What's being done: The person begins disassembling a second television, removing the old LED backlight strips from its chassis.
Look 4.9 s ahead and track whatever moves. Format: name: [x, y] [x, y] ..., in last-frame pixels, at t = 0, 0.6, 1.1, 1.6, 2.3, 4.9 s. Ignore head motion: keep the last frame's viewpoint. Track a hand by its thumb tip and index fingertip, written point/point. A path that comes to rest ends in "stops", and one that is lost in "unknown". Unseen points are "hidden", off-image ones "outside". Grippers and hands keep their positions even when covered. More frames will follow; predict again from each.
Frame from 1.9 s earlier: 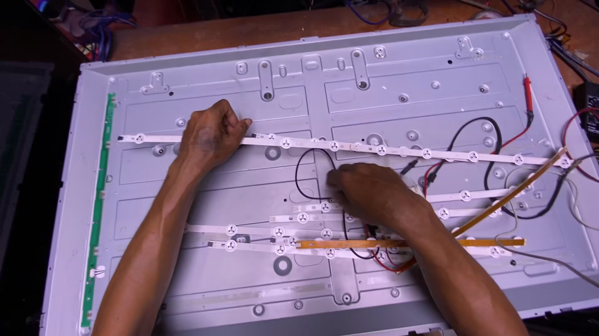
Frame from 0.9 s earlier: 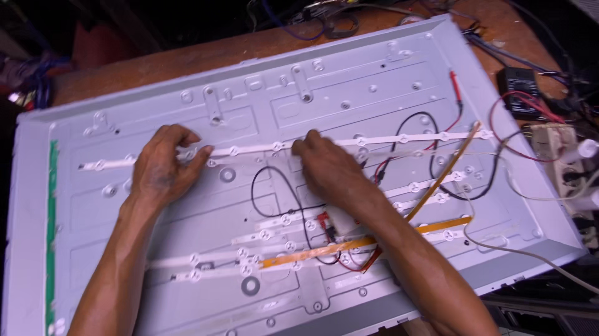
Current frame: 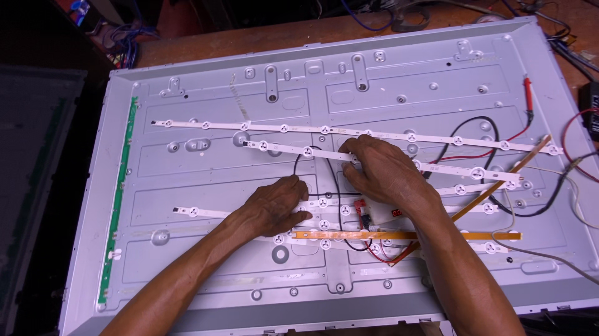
short white LED strip: [379, 161] [365, 179] [283, 97] [500, 56] [439, 168] hidden
short white LED strip: [407, 194] [346, 185] [223, 166] [474, 61] [491, 159] hidden
short white LED strip: [388, 209] [342, 183] [271, 90] [464, 66] [483, 156] hidden
left hand: [304, 216]/[302, 203] [249, 181]/[264, 173] [230, 95]/outside [367, 166]/[361, 103] [368, 150]/[371, 134] [308, 212]/[310, 182]
right hand: [350, 166]/[346, 153] [347, 173]/[347, 179] [302, 140]/[308, 133] outside [576, 169]/[535, 137] outside/[548, 114]

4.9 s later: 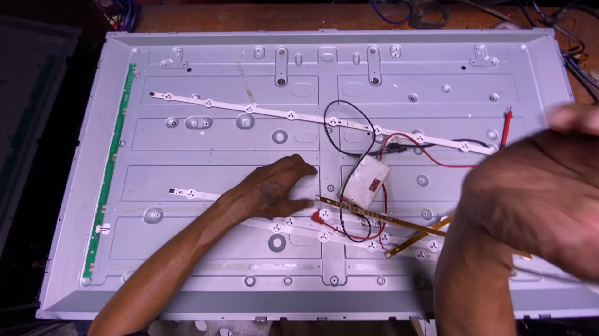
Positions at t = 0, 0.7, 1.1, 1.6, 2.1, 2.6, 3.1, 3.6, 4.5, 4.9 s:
short white LED strip: [276, 217] [275, 208] [273, 195] [276, 163] [283, 136] [280, 136] [196, 119] [299, 124] [461, 132] [400, 173]
short white LED strip: [318, 235] [315, 225] [313, 211] [287, 175] [311, 152] [313, 160] stops
short white LED strip: [393, 241] [393, 241] [433, 214] [450, 180] [463, 171] [469, 176] [466, 186] [462, 193] [494, 207] [494, 207]
orange-backed LED strip: [421, 228] [433, 232] [413, 220] [389, 205] [364, 189] stops
orange-backed LED strip: [445, 222] [445, 222] [445, 222] [445, 222] [445, 222] [512, 190] [326, 235] [228, 115] [480, 151] [430, 176]
white LED tester box: [366, 181] [367, 184] [391, 180] [429, 149] [438, 131] [441, 134] [433, 140] [402, 158] [407, 157] [409, 156]
left hand: [309, 204]/[314, 173] [318, 231]/[322, 203] [316, 213]/[320, 205] [304, 177]/[302, 170] [304, 158]/[316, 140] [364, 202]/[370, 195] [216, 179]/[227, 184] outside [452, 241]/[472, 146] [334, 206]/[355, 188]
right hand: outside/[590, 135] [357, 223]/[361, 164] [389, 208]/[386, 158] [419, 187]/[438, 121] [420, 167]/[452, 104] [427, 169]/[449, 106] [427, 173]/[435, 113] [418, 173]/[408, 137] [436, 152]/[431, 144] [394, 210]/[384, 218]

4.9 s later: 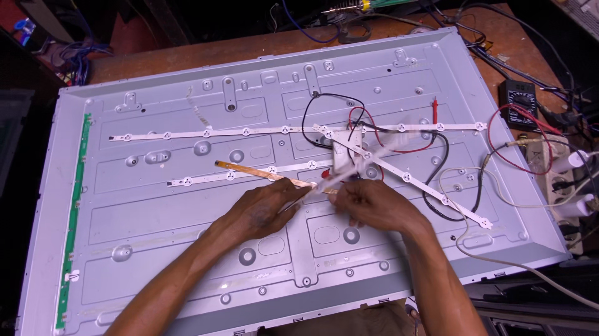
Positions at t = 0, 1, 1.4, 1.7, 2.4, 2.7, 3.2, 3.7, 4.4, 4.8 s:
short white LED strip: [351, 170] [313, 208] stops
short white LED strip: [402, 175] [411, 166] [424, 163] [430, 149] stops
orange-backed LED strip: [361, 161] [304, 221] stops
white LED tester box: [347, 151] [347, 151] [350, 152] [342, 155] [265, 159] [254, 129] [268, 136] [271, 132] [235, 124] [284, 137]
black test probe lead: hidden hidden hidden hidden [326, 163] [326, 163] [341, 158] [352, 157] [387, 160] [387, 160]
left hand: [290, 209]/[308, 190] [312, 231]/[312, 210] [348, 171]/[332, 137] [345, 170]/[331, 146] [253, 159]/[268, 140] [242, 137]/[250, 122] [266, 145]/[262, 139] [268, 142]/[261, 130] [222, 130]/[232, 122] [280, 151]/[275, 135]
right hand: [343, 202]/[338, 211] [387, 175]/[385, 163] [372, 184]/[371, 158] [362, 188]/[356, 158] [374, 173]/[380, 152] [361, 177]/[357, 160] [353, 174]/[349, 157] [365, 173]/[359, 166] [402, 161]/[396, 143] [308, 185]/[304, 165]

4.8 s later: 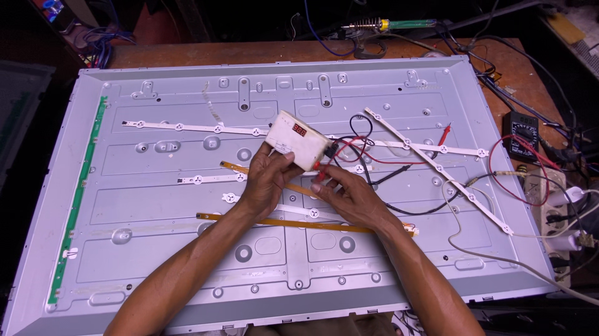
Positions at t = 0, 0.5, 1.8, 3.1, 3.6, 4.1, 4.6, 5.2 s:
white LED tester box: [297, 141] [291, 144] [304, 153] [294, 141] [287, 133] [297, 137] stops
black test probe lead: [393, 175] [393, 175] [393, 175] [374, 169] [434, 131] [388, 152] [340, 159] [327, 129]
left hand: [291, 154]/[288, 138] [288, 152]/[282, 147] [300, 163]/[289, 138] [295, 176]/[285, 120] [286, 170]/[272, 115] [331, 165]/[328, 136] [342, 173]/[349, 159] [317, 121]/[320, 103]
right hand: [314, 189]/[312, 169] [336, 176]/[329, 171] [322, 179]/[335, 175] [378, 178]/[376, 174] [424, 137]/[438, 125] [386, 162]/[378, 149] [344, 169]/[343, 141] [345, 204]/[349, 191]

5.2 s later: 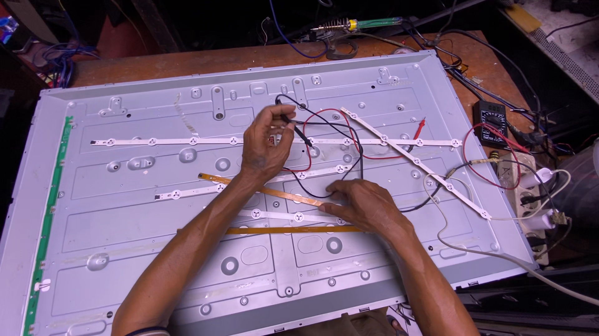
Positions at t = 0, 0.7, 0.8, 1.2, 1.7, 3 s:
black test probe lead: [299, 133] [283, 140] [285, 145] [318, 143] [347, 153] [360, 160]
left hand: [290, 125]/[292, 108] [290, 131]/[309, 122] [295, 137]/[319, 128] [309, 151]/[319, 144] [325, 162]/[341, 154] [359, 165]/[370, 158]
right hand: [326, 206]/[330, 193] [361, 162]/[363, 150] [366, 159]/[362, 151] [372, 160]/[373, 152] [360, 167]/[363, 156] [389, 143]/[384, 135]

